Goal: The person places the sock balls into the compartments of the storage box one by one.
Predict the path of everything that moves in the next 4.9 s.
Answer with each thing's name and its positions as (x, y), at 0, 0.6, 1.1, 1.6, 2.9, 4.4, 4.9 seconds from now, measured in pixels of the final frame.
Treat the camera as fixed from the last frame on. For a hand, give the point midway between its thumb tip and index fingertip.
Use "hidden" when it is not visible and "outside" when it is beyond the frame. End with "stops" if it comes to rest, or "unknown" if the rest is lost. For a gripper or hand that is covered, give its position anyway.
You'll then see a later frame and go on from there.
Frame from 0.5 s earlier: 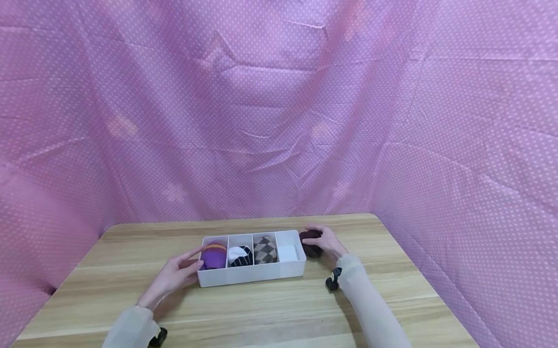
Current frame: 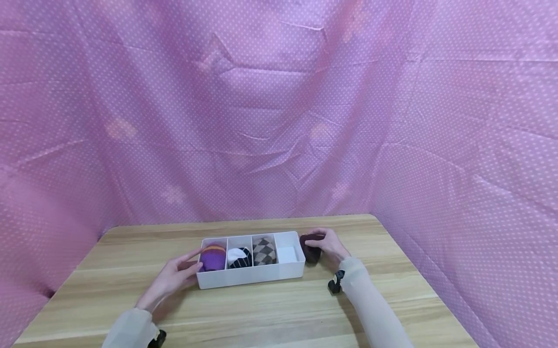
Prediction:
dark brown sock ball: (310, 248) (312, 240) (311, 239) (309, 233) (291, 242) (290, 249) (292, 249)
right hand: (302, 238) (307, 230) (306, 229) (305, 224) (284, 230) (280, 237) (289, 229)

